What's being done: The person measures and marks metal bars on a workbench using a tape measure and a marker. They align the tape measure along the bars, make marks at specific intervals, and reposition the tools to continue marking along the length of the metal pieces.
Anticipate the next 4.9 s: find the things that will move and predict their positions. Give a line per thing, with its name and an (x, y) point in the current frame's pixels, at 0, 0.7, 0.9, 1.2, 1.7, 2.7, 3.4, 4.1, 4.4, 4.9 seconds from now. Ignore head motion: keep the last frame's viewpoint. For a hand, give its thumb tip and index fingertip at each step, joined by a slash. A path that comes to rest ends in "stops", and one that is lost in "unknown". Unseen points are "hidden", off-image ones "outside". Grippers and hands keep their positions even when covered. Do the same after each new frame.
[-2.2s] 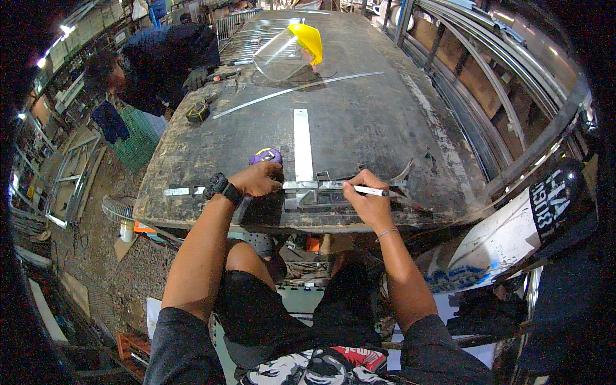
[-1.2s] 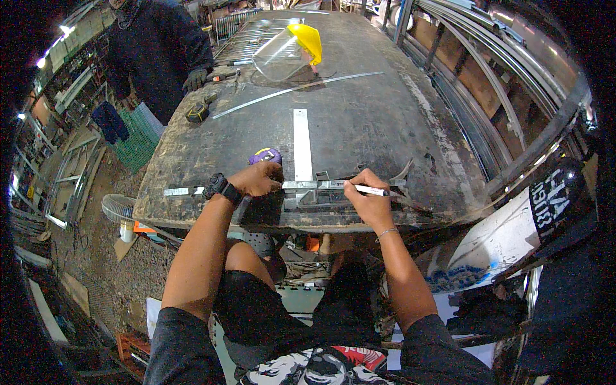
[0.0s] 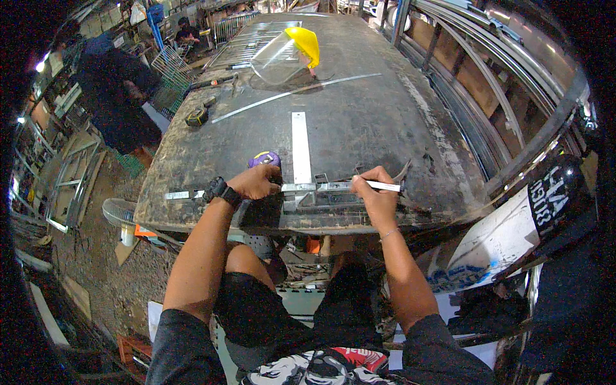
white marker pen: (381, 186) (371, 189) (370, 189) (370, 189) (370, 190) (398, 205) (386, 224) (355, 262) (339, 262) (334, 266)
notched metal bar: (286, 188) (286, 188) (286, 187) (286, 187) (286, 187) (288, 133) (263, 145) stops
left hand: (277, 190)/(278, 183) (277, 190)/(277, 183) (278, 190)/(278, 182) (278, 190)/(279, 182) (278, 191)/(279, 182) (254, 131)/(254, 123) (301, 236)/(299, 207) (300, 265)/(292, 259) (308, 273)/(303, 262) (319, 277)/(317, 262)
right hand: (354, 178)/(359, 183) (346, 183)/(353, 187) (346, 183)/(352, 187) (346, 183)/(352, 187) (347, 183)/(353, 187) (391, 190)/(398, 178) (366, 215)/(371, 210) (337, 254)/(328, 252) (322, 255)/(312, 254) (379, 236)/(343, 217)

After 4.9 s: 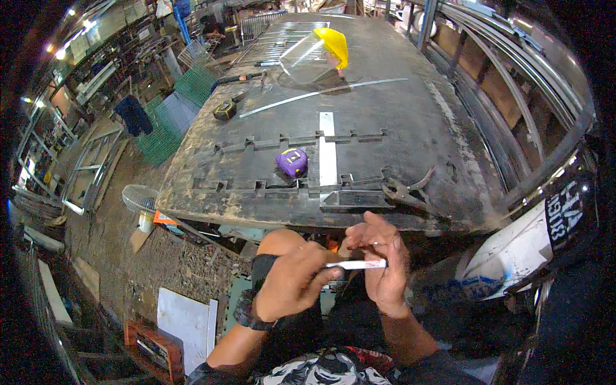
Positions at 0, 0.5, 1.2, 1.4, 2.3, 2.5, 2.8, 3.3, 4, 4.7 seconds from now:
white marker pen: (354, 265) (350, 256) (272, 240) (233, 227) (173, 210) (200, 226) (259, 244) (252, 241) (242, 237) (296, 263)
purple and yellow tape measure: (293, 162) (293, 162) (284, 151) (294, 176) (414, 225) (410, 224) stops
left hand: (339, 274)/(338, 260) (334, 267)/(327, 255) (285, 233)/(278, 221) (262, 220)/(255, 207) (182, 207)/(188, 212) (209, 223)/(218, 231) (265, 250)/(271, 249) (244, 245)/(253, 247) (247, 245)/(250, 246) outside
right hand: (400, 238)/(367, 217) (403, 216)/(337, 200) (284, 160)/(293, 140) (289, 190)/(302, 164) (412, 235)/(402, 215) (409, 232)/(401, 215) (404, 231)/(398, 214) stops

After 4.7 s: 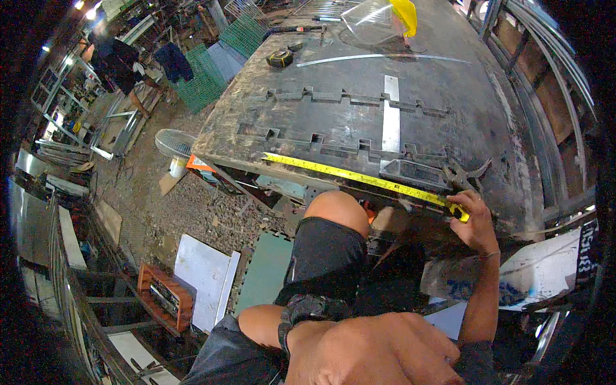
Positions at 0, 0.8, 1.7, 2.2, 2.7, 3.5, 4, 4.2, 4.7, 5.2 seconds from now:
white marker pen: (341, 229) (429, 283) (423, 281) (419, 280) (419, 275) (418, 278) (420, 279) (421, 278) (423, 269) (287, 149)
purple and yellow tape measure: (459, 213) (458, 214) (460, 211) (459, 211) (459, 212) (459, 211) (459, 211) (459, 211) (461, 211) (490, 177)
left hand: outside (410, 283)/(419, 270) (401, 285)/(428, 267) (399, 280)/(424, 262) (395, 278)/(423, 258) (394, 279)/(418, 261) (396, 280)/(419, 261) (396, 279)/(418, 261) (404, 266)/(426, 246) (293, 159)/(298, 148)
right hand: (453, 223)/(452, 199) (454, 223)/(451, 201) (455, 221)/(452, 200) (454, 220)/(451, 200) (455, 220)/(452, 200) (456, 221)/(453, 200) (456, 220)/(453, 200) (455, 219)/(453, 199) (458, 220)/(453, 199) (485, 183)/(482, 163)

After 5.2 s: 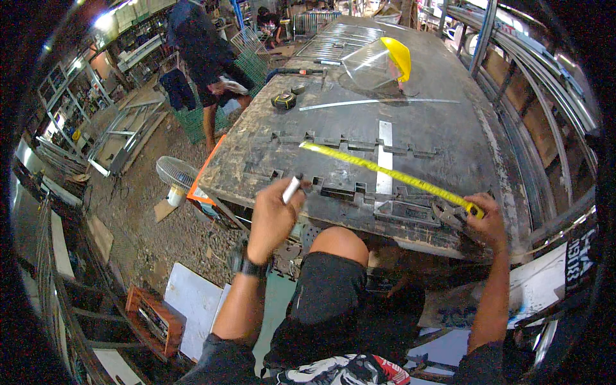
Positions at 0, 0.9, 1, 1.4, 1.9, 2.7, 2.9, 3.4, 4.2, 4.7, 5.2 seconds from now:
white marker pen: (292, 190) (317, 156) (317, 155) (318, 154) (319, 155) (318, 155) (318, 155) (310, 148) (326, 150) (316, 179) (324, 151)
purple and yellow tape measure: (475, 211) (465, 174) (463, 171) (461, 166) (460, 164) (459, 163) (459, 163) (481, 189) (483, 214) stops
notched metal bar: (355, 145) (355, 145) (355, 145) (355, 145) (355, 145) (355, 145) (355, 145) (355, 145) (381, 170) (384, 184) (393, 160)
notched metal bar: (340, 190) (340, 190) (340, 190) (340, 190) (340, 190) (340, 190) (340, 190) (340, 190) (340, 190) (388, 198) (408, 174)
left hand: (297, 200)/(301, 190) (310, 162)/(312, 145) (311, 161)/(312, 144) (312, 161)/(311, 145) (313, 161)/(311, 145) (313, 160)/(311, 145) (312, 161)/(310, 146) (305, 157)/(305, 144) (313, 160)/(322, 150) (318, 190)/(314, 176) (328, 162)/(322, 149)
right hand: (470, 216)/(467, 199) (464, 182)/(458, 171) (462, 180)/(456, 167) (459, 175)/(455, 163) (459, 173)/(454, 163) (458, 173)/(454, 163) (456, 171)/(453, 160) (473, 194)/(481, 166) (477, 213)/(489, 201) (472, 212)/(483, 201) (475, 212)/(489, 201)

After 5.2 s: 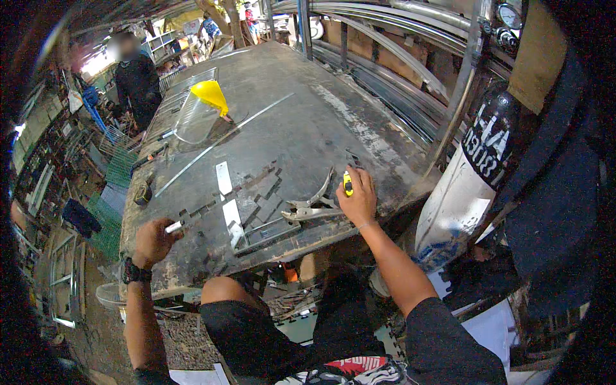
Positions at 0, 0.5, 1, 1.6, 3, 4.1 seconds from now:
white marker pen: (174, 227) (260, 146) (341, 134) (353, 149) (186, 177) (149, 242)
purple and yellow tape measure: (347, 184) (335, 194) (333, 189) (333, 191) (344, 190) (341, 190)
notched metal bar: (226, 199) (271, 146) (331, 131) (355, 154) (321, 137) (321, 137)
notched metal bar: (238, 205) (273, 152) (328, 143) (352, 167) hidden (328, 152)
long flat metal strip: (220, 140) (220, 140) (220, 140) (220, 140) (220, 140) (203, 197)
left hand: (181, 234)/(173, 225) (261, 154)/(253, 145) (335, 136)/(338, 126) (338, 150)/(355, 146) (181, 191)/(182, 176) (159, 255)/(163, 251)
right hand: (340, 186)/(347, 167) (331, 197)/(331, 180) (331, 197)/(332, 180) (332, 199)/(332, 181) (343, 193)/(342, 175) (337, 192)/(338, 174)

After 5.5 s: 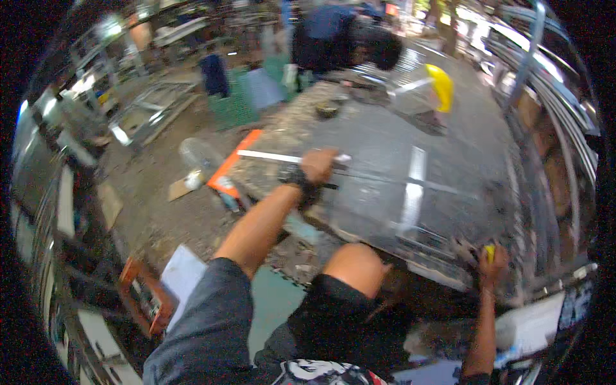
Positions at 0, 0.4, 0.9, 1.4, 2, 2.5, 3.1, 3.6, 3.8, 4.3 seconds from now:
white marker pen: (343, 158) (337, 149) (306, 272) (321, 306) (203, 172) (219, 165) (211, 159) (208, 159) stops
purple and yellow tape measure: (489, 253) (484, 251) (491, 255) (363, 315) (444, 276) (448, 270) (475, 277) (487, 273) (488, 272) (500, 284)
long flat metal strip: (366, 175) (373, 159) stops
left hand: (328, 162)/(332, 156) (324, 154)/(337, 142) (321, 268)/(319, 259) (348, 308)/(343, 291) (216, 166)/(218, 174) (227, 165)/(223, 173) (219, 160)/(214, 163) (216, 155)/(214, 160) (215, 158)/(211, 162) (215, 155)/(211, 157)
right hand: (485, 250)/(494, 239) (480, 249)/(492, 238) (487, 251)/(500, 242) (347, 318)/(357, 277) (434, 281)/(438, 258) (440, 276)/(442, 261) (470, 281)/(471, 272) (483, 275)/(485, 261) (484, 276)/(486, 267) (495, 280)/(501, 275)

